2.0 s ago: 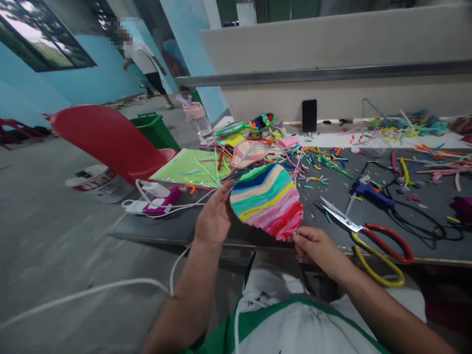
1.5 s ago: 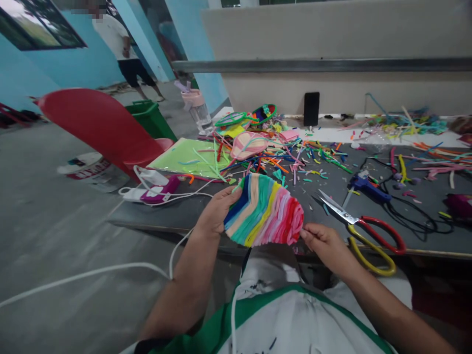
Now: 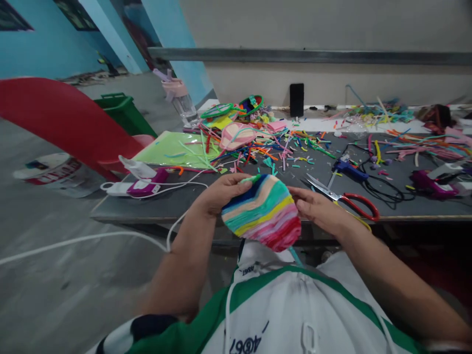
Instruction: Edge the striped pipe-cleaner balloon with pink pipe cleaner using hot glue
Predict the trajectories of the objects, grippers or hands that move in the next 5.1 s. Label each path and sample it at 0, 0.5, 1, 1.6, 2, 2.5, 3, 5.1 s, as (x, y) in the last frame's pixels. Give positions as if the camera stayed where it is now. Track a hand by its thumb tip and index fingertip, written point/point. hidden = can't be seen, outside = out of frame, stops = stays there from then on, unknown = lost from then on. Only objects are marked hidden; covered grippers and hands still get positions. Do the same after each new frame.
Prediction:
striped pipe-cleaner balloon: (263, 210) (296, 189) (287, 203) (283, 209) (285, 210) (283, 210) (278, 211) (285, 190)
blue hot glue gun: (348, 168) (348, 168) (348, 168) (348, 168) (348, 168) (348, 168) (348, 168) (390, 137)
left hand: (254, 183)/(258, 181) (267, 223)/(273, 220) (277, 235)/(278, 238) (277, 239)/(279, 242) (282, 253)/(284, 235) (277, 246)/(282, 240) (283, 246)/(284, 236) (300, 149)/(288, 147)
right hand: (296, 205)/(283, 194) (329, 190)/(322, 179) (319, 204)/(310, 194) (316, 211)/(308, 201) (315, 212)/(309, 202) (314, 212)/(310, 204) (312, 216)/(305, 203) (398, 146)/(387, 146)

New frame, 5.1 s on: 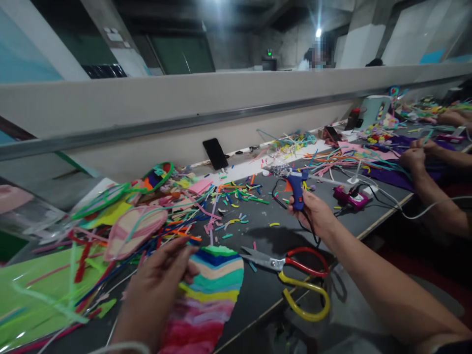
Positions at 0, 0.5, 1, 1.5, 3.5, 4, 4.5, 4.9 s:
blue hot glue gun: (294, 184) (284, 197) (281, 203) (288, 202) (277, 214) stops
pink and cream pipe-cleaner balloon: (136, 230) (136, 230) (136, 230) hidden (72, 229) (40, 194) (109, 181) (105, 201)
left hand: (196, 250)/(191, 240) (221, 262)/(219, 255) (219, 264)/(218, 255) (214, 264)/(219, 255) (69, 259)/(51, 269) (30, 238)/(38, 234) (109, 199)/(99, 196) (130, 231)/(136, 230)
right hand: (302, 194)/(295, 193) (293, 217)/(289, 209) (288, 216)/(280, 212) (290, 212)/(288, 197) (288, 216)/(282, 198) (285, 220)/(277, 203) (281, 226)/(270, 210) (280, 225)/(272, 210)

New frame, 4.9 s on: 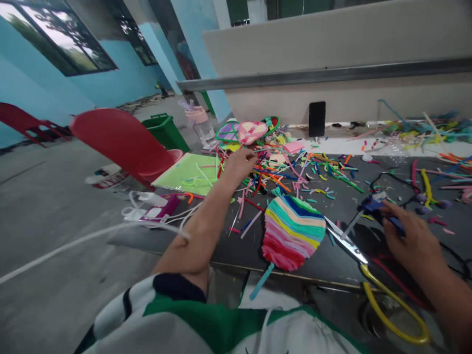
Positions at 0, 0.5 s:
left hand: (256, 160)/(257, 161) (275, 224)/(265, 231)
right hand: (386, 221)/(385, 201) (380, 222)/(374, 204)

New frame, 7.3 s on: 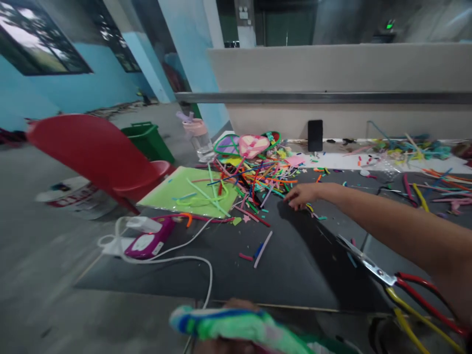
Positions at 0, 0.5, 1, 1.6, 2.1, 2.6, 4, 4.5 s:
striped pipe-cleaner balloon: hidden outside (252, 329) (222, 285) hidden hidden outside (383, 351)
red and yellow handled scissors: (392, 284) (392, 284) (392, 284) (392, 284) (390, 284) (395, 313) hidden (350, 267)
short lavender pipe-cleaner scrap: (263, 249) (255, 257) hidden hidden hidden hidden hidden hidden
right hand: (292, 204)/(286, 199) (260, 257)/(256, 257) (271, 221)/(257, 216) (336, 200)/(331, 201) (427, 328)/(402, 285) (440, 346)/(406, 310) outside outside

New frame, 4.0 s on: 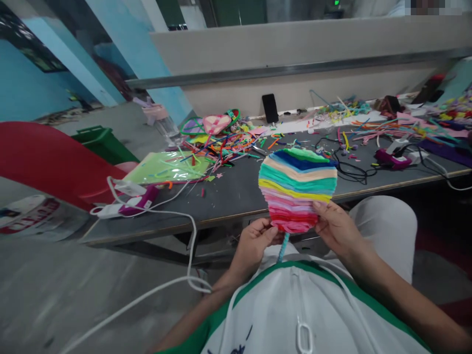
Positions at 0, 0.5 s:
right hand: (314, 202)/(307, 195) (304, 206)/(298, 197)

